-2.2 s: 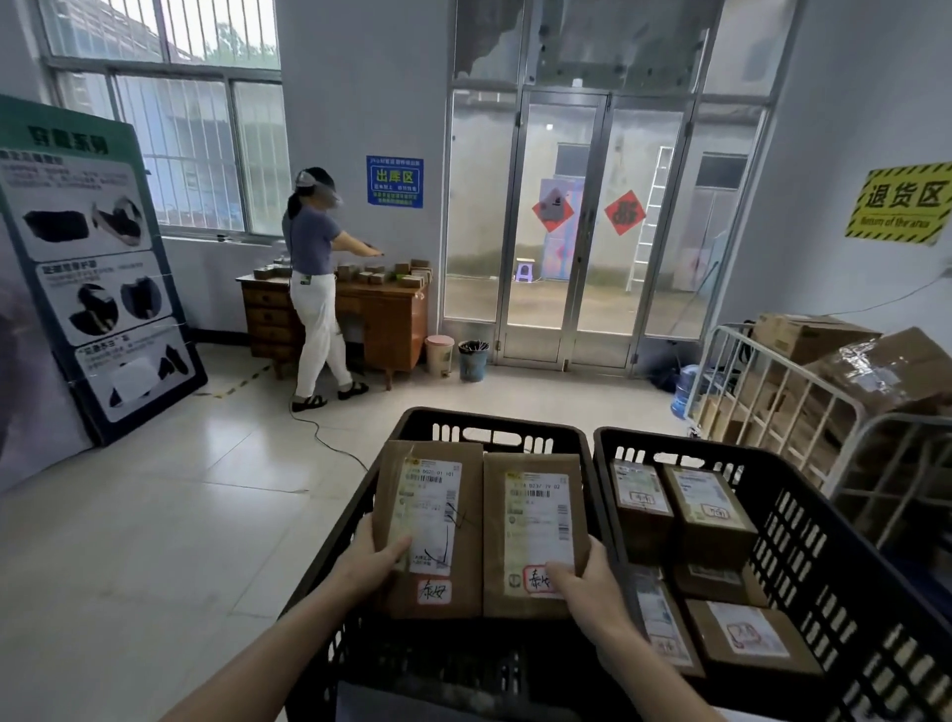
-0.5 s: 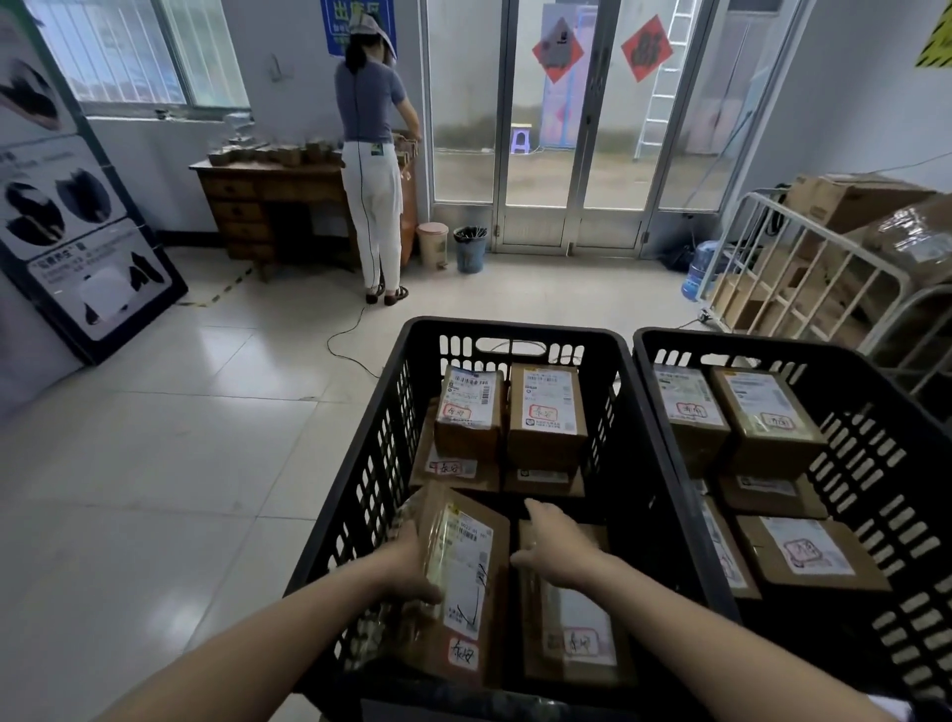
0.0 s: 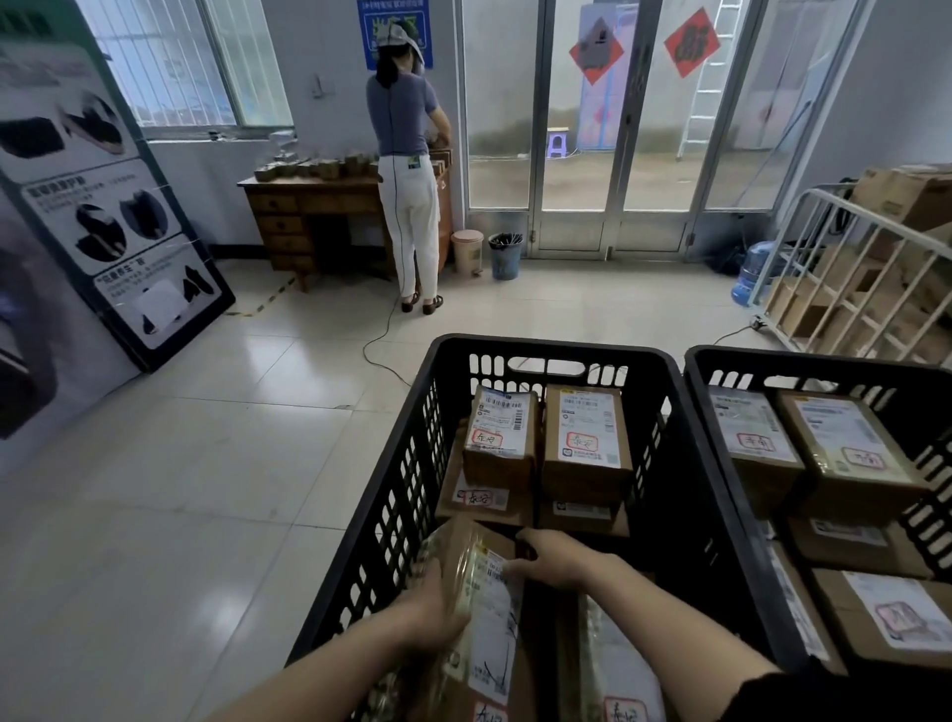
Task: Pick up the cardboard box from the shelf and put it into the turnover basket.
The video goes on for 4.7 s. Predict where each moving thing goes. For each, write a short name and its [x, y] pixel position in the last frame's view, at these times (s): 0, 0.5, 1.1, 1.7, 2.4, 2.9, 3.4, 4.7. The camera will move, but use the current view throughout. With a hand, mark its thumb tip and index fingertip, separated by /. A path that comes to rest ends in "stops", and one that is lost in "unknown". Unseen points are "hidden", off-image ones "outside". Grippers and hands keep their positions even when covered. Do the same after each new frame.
flat cardboard box with scribbled label: [476, 625] [477, 656] [474, 663] [477, 671] stops
flat taped cardboard box with white label: [613, 655] [613, 655] [618, 670] [612, 699] [613, 689] stops
left hand: [471, 609]/[438, 545] [454, 627]/[436, 552] [510, 583]/[504, 521] [585, 613]/[575, 559] [468, 708]/[487, 591] [474, 686]/[491, 588] [577, 681]/[551, 565] unknown
right hand: [495, 567]/[509, 542] [471, 584]/[486, 571] [544, 565]/[554, 537] [590, 614]/[587, 572] [599, 699]/[569, 603] [601, 685]/[571, 601] outside/[602, 603] unknown

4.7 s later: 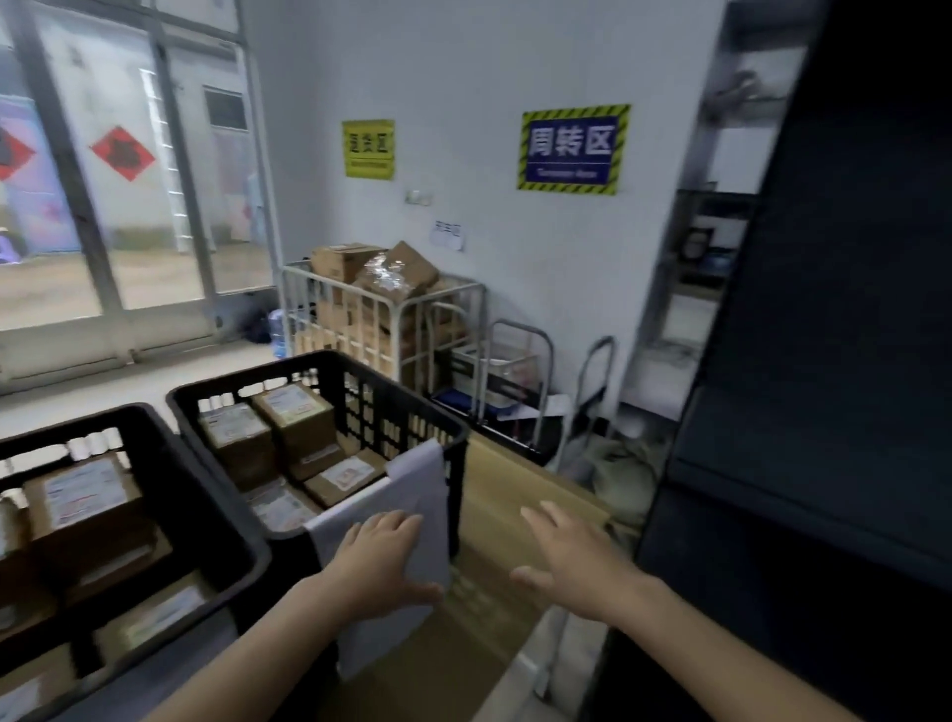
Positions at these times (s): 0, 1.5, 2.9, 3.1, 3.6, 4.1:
left hand: [451, 584]/[431, 503] outside outside outside outside outside
right hand: [509, 565]/[518, 497] outside outside outside outside outside

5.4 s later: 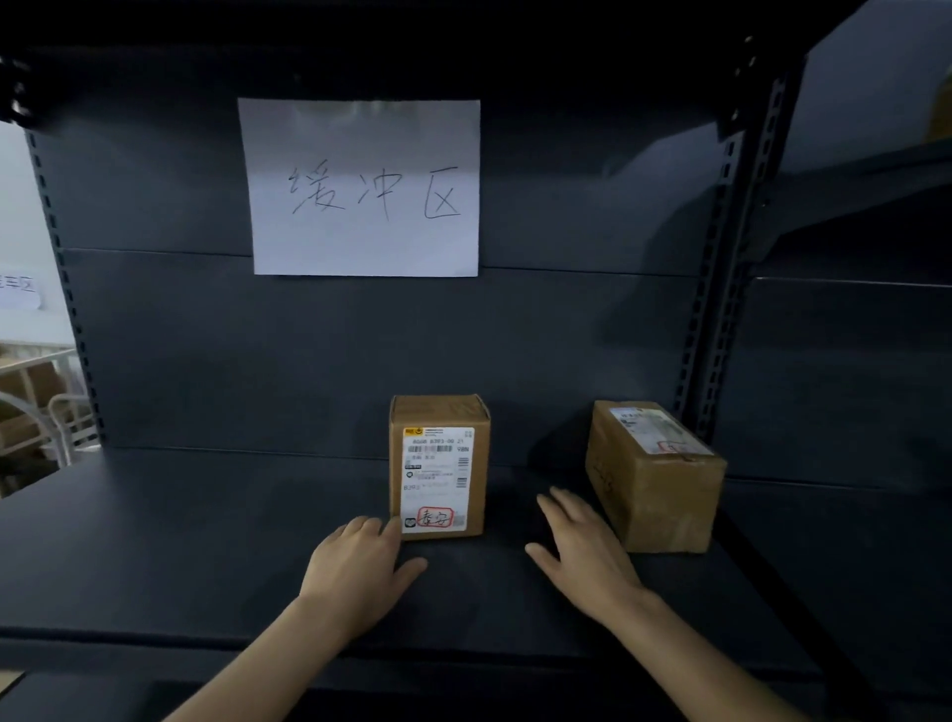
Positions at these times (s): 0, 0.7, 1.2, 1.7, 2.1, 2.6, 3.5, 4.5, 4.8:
small cardboard box with yellow-logo label: [439, 467] [439, 467] [439, 467] [439, 467] [439, 467] [439, 467] [440, 468] [420, 464] [359, 462]
taller cardboard box with blue-logo label: [656, 475] [656, 475] [664, 476] [642, 442] [616, 479] [604, 475] [533, 451] [522, 444] [473, 434]
left hand: [427, 547]/[407, 512] [630, 521]/[603, 468] [669, 457]/[640, 457] [624, 500]/[606, 452] [590, 550]/[566, 488] [532, 590]/[514, 533] [413, 527]/[380, 462] [413, 519]/[400, 477] [348, 527]/[328, 475]
right hand: [525, 533]/[537, 479] [732, 536]/[738, 493] [712, 453]/[695, 459] [668, 507]/[680, 486] [629, 559]/[648, 513] [613, 550]/[627, 489] [536, 518]/[547, 466] [537, 495]/[550, 444] [489, 490]/[498, 439]

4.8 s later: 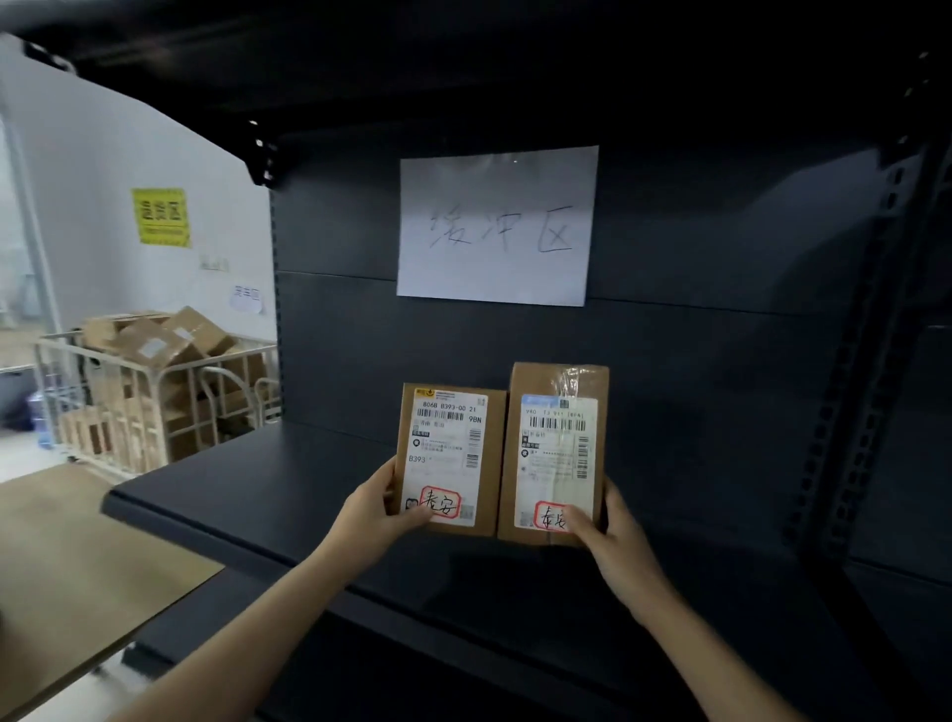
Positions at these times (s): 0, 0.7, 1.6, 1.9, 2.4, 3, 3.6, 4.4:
small cardboard box with yellow-logo label: [449, 459] outside hidden hidden outside outside outside outside
taller cardboard box with blue-logo label: [555, 453] [146, 465] outside outside outside outside outside outside
left hand: [432, 511]/[424, 464] outside unknown
right hand: [559, 506]/[577, 461] [148, 529]/[172, 474] outside outside outside outside outside outside

